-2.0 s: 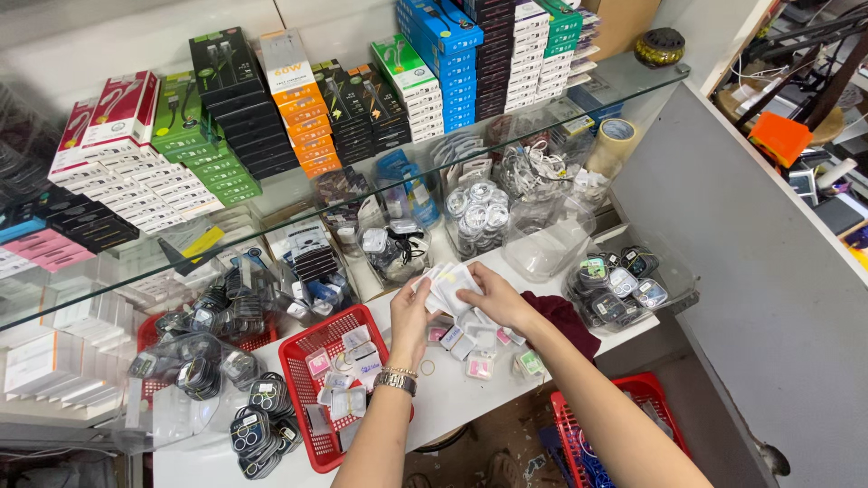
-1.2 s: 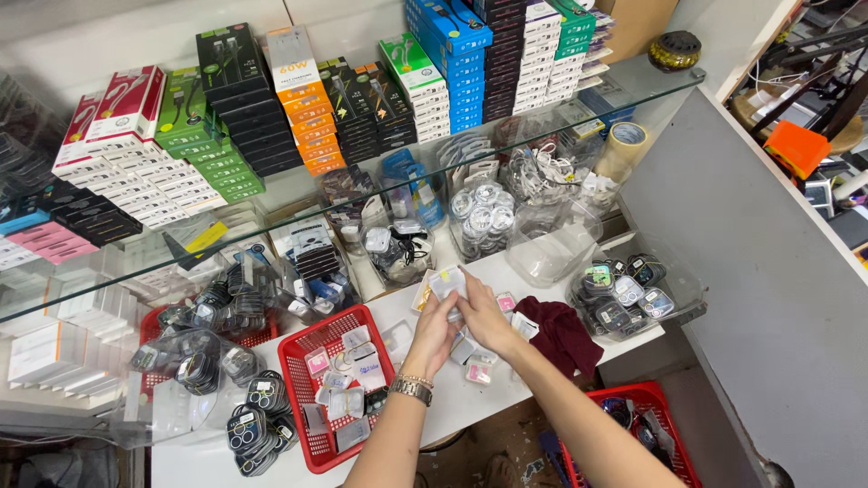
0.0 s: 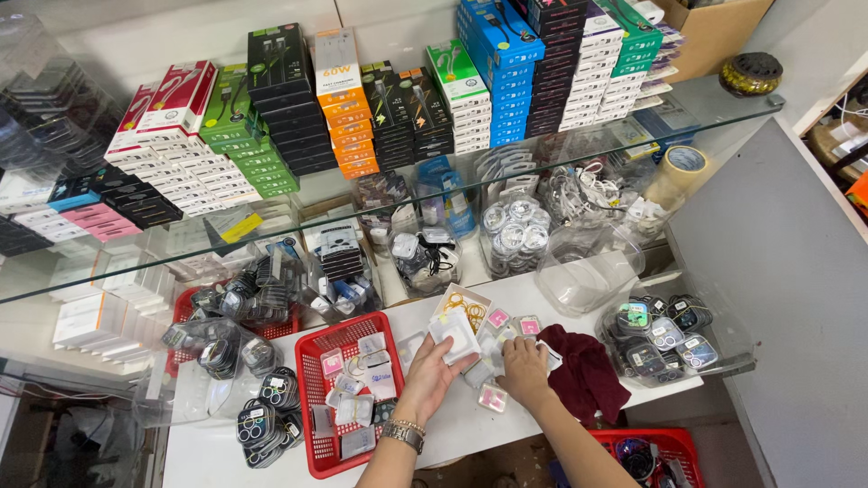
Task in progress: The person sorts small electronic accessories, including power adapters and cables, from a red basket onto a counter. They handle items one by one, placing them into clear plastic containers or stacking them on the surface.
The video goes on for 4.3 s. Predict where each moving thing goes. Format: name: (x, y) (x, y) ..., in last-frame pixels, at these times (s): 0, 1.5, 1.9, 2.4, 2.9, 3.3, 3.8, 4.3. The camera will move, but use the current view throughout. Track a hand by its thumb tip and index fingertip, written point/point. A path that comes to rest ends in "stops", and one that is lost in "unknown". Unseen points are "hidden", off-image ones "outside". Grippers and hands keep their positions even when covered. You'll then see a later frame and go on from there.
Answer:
stack of small clear-white plastic cases: (453, 335) (437, 324) (472, 317) (420, 325) (416, 331) (413, 329) (458, 319) (444, 316)
left hand: (448, 340)/(453, 324) (434, 325)/(436, 317) (460, 312)/(466, 307) (418, 322)/(422, 316) (412, 329)/(417, 324) (412, 327)/(418, 324) (458, 327)/(452, 307) (444, 319)/(444, 304)
right hand: (500, 382)/(506, 353) (515, 346)/(518, 340) (486, 306)/(488, 297) (492, 356)/(513, 344) (484, 360)/(504, 337) (504, 338)/(512, 337) (488, 299)/(488, 294) (473, 332)/(452, 302)

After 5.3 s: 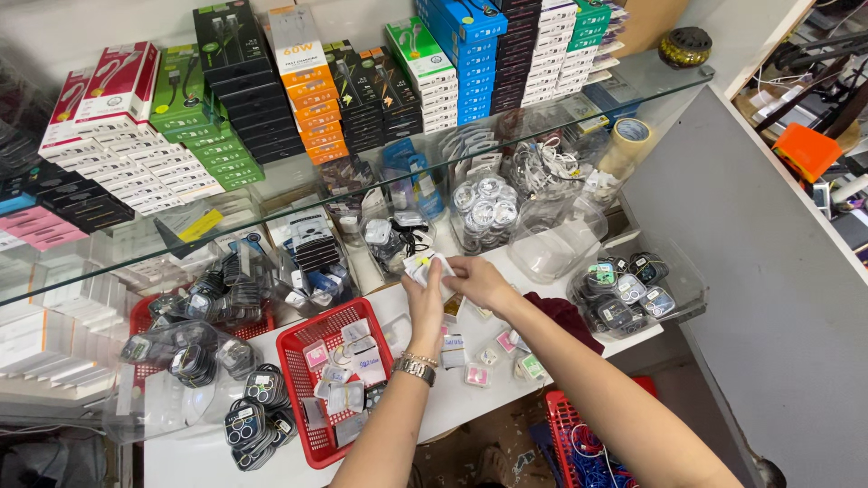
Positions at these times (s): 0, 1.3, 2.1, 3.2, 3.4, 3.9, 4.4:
stack of small clear-white plastic cases: (427, 270) (375, 292) (335, 314) (308, 307) (332, 306) (386, 326) (397, 319)
left hand: (432, 267)/(421, 262) (363, 270)/(385, 267) (308, 283)/(349, 283) (303, 298)/(320, 281) (327, 293)/(344, 283) (396, 307)/(405, 300) (395, 299)/(401, 295)
right hand: (451, 283)/(448, 271) (381, 310)/(384, 301) (355, 319)/(341, 306) (392, 292)/(386, 283) (371, 273)/(371, 254) (389, 354)/(355, 269) (393, 340)/(378, 267)

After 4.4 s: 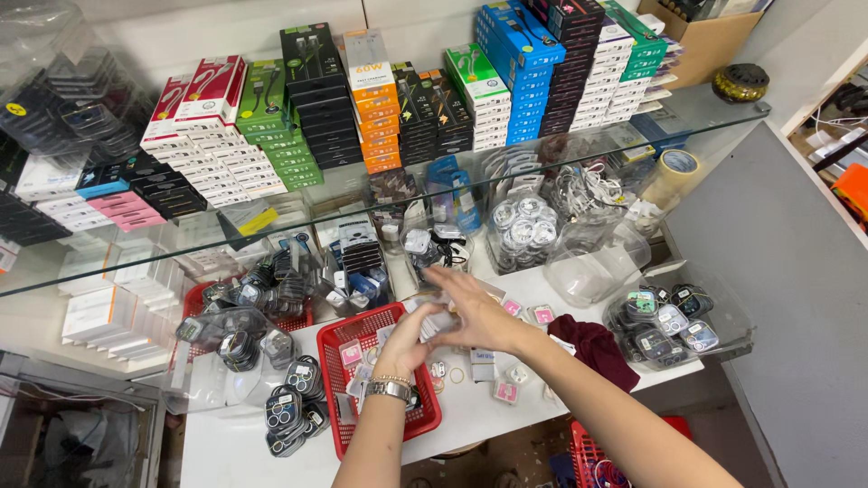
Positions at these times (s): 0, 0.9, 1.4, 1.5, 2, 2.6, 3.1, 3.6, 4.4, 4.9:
stack of small clear-white plastic cases: (437, 325) (414, 304) (394, 329) (404, 336) (444, 310) (444, 315) (446, 305) (455, 294) (596, 298) (695, 331)
left hand: (434, 307)/(440, 305) (414, 308)/(417, 301) (388, 331)/(397, 325) (393, 336)/(405, 332) (430, 315)/(445, 308) (451, 334)/(435, 285) (447, 324)/(407, 267) (449, 303)/(447, 286) (597, 298)/(592, 291) (678, 312)/(678, 309)
right hand: (435, 344)/(427, 272) (454, 316)/(455, 309) (452, 366)/(462, 356) (447, 347)/(456, 343) (464, 317)/(460, 309) (457, 297)/(445, 295) (447, 328)/(436, 326) (486, 293)/(472, 287) (612, 305)/(602, 296) (713, 336)/(710, 317)

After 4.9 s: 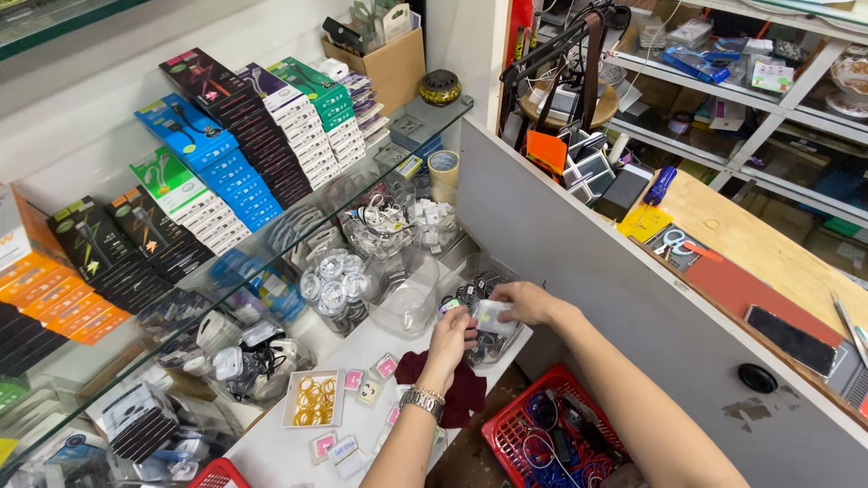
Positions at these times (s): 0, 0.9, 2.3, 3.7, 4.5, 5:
left hand: (464, 316)/(469, 309) (395, 335)/(405, 326) outside outside outside outside
right hand: (503, 317)/(496, 300) (410, 317)/(407, 309) outside outside outside outside

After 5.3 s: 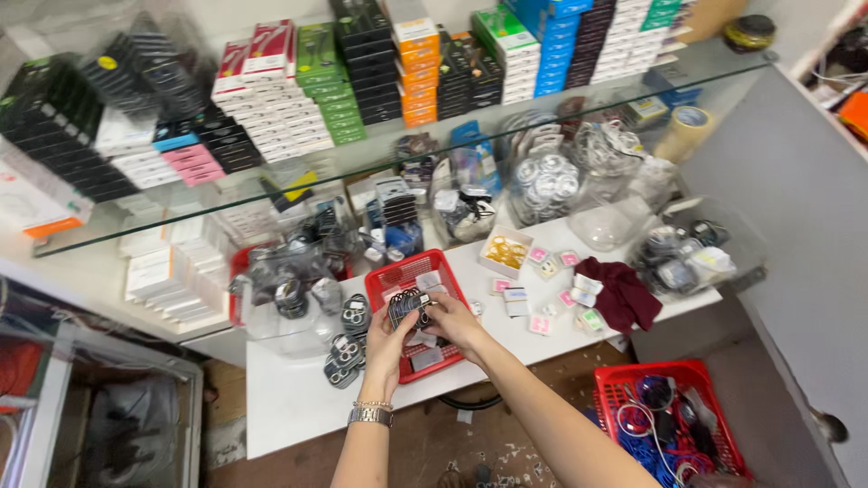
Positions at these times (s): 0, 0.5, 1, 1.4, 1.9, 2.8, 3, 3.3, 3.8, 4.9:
stack of black camera lens protector packs: (408, 308) (539, 305) (596, 319) (553, 300) (432, 317) (349, 346) (338, 343) stops
left hand: (413, 313)/(398, 298) (525, 298)/(535, 301) (589, 326)/(592, 321) (564, 293)/(569, 293) (426, 308)/(429, 315) (363, 342)/(348, 339) (434, 333)/(431, 328) (584, 370)/(578, 365) (750, 464)/(740, 459) outside
right hand: (429, 308)/(422, 296) (541, 318)/(574, 289) (624, 321)/(653, 304) (563, 315)/(592, 283) (440, 303)/(435, 303) (392, 331)/(395, 317) (459, 326)/(459, 313) (595, 367)/(592, 352) (775, 471)/(767, 457) outside

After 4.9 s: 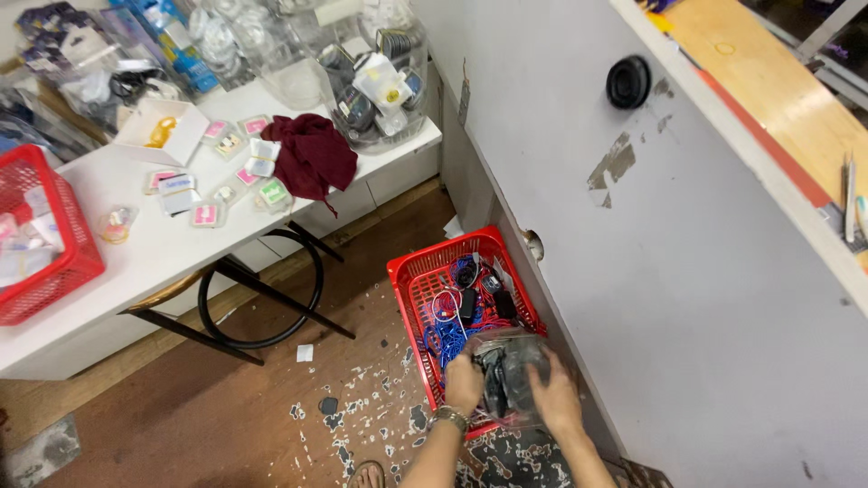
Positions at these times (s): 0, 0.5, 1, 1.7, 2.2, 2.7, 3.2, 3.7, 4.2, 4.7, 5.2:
clear plastic tub of black accessory packs: (505, 375) (356, 335) (185, 287) (143, 164) (118, 116) stops
translucent plastic bag of lens protectors: (526, 366) (379, 310) (167, 200) (136, 12) (35, 78) outside outside outside outside outside outside
left hand: (472, 368)/(477, 341) (257, 347)/(272, 318) (10, 313)/(42, 292) (41, 143)/(64, 159) outside outside outside outside outside outside outside
right hand: (528, 370)/(545, 344) (362, 328)/(332, 300) outside outside outside outside outside outside outside outside outside

